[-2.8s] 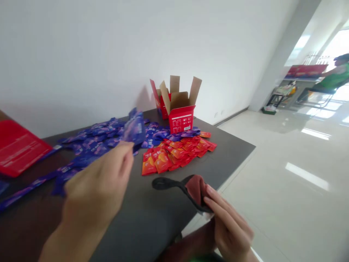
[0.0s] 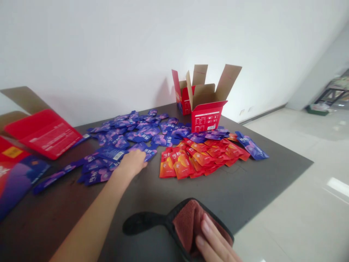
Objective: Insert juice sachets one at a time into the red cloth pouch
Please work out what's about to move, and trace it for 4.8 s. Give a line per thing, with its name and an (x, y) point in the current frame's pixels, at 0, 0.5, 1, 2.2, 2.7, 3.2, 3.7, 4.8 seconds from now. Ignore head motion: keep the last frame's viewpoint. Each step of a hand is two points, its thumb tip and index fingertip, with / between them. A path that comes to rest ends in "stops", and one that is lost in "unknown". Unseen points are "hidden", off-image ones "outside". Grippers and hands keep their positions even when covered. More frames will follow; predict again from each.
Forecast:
dark red cloth with black trim and loop: hidden outside outside outside (150, 259) (163, 258) outside (165, 255)
blue juice sachet: (144, 152) (119, 199) (126, 221) (129, 209) (124, 228) (129, 232) (134, 223) (131, 232)
left hand: (148, 163)/(143, 159) (118, 226)/(116, 229) outside/(117, 233) outside/(132, 254) outside/(135, 256) outside/(136, 255) outside/(138, 254) outside/(139, 253)

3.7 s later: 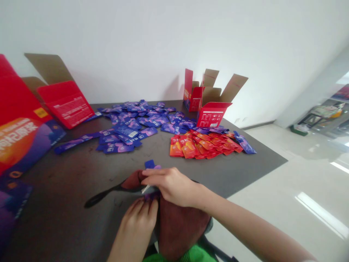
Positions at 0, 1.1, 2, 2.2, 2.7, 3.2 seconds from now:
dark red cloth with black trim and loop: (177, 217) (177, 204) (289, 213) (293, 219) (310, 216) (301, 216)
blue juice sachet: (151, 183) (151, 188) (187, 115) (220, 116) (239, 125) (230, 131)
left hand: (142, 215)/(154, 205) (143, 212)/(156, 202) (185, 133)/(181, 129) (225, 124)/(216, 126) (246, 131)/(241, 132) (237, 141)/(232, 135)
right hand: (155, 185)/(141, 187) (148, 186)/(138, 186) (323, 202)/(343, 189) (325, 217)/(345, 207) (330, 223)/(339, 211) (319, 221)/(327, 208)

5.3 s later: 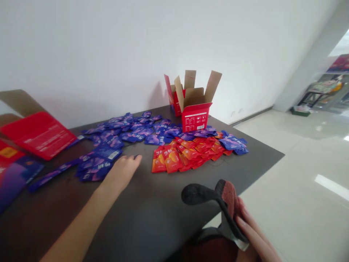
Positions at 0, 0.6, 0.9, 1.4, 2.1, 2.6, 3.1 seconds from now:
dark red cloth with black trim and loop: (222, 222) (184, 249) (151, 252) (149, 225) (155, 249) (140, 240) (156, 235)
blue juice sachet: hidden (121, 211) (124, 211) (114, 216) (122, 215) (127, 215) (129, 223)
left hand: (131, 164)/(140, 160) (129, 233)/(125, 221) (112, 237)/(127, 219) (101, 256)/(121, 231) unknown
right hand: (237, 249)/(229, 231) (199, 219)/(185, 210) (127, 207)/(109, 205) (116, 196)/(113, 198) (122, 227)/(119, 218) (123, 196)/(109, 195) (126, 201)/(119, 200)

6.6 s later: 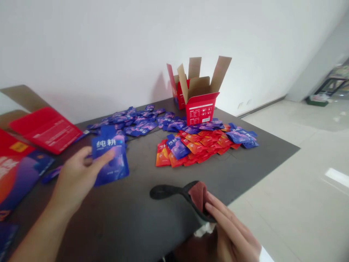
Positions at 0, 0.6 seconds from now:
dark red cloth with black trim and loop: (197, 204) (172, 233)
blue juice sachet: (110, 156) (121, 220)
left hand: (112, 153)/(109, 151) (125, 257)/(121, 223)
right hand: (218, 225)/(205, 207) (189, 214)/(169, 202)

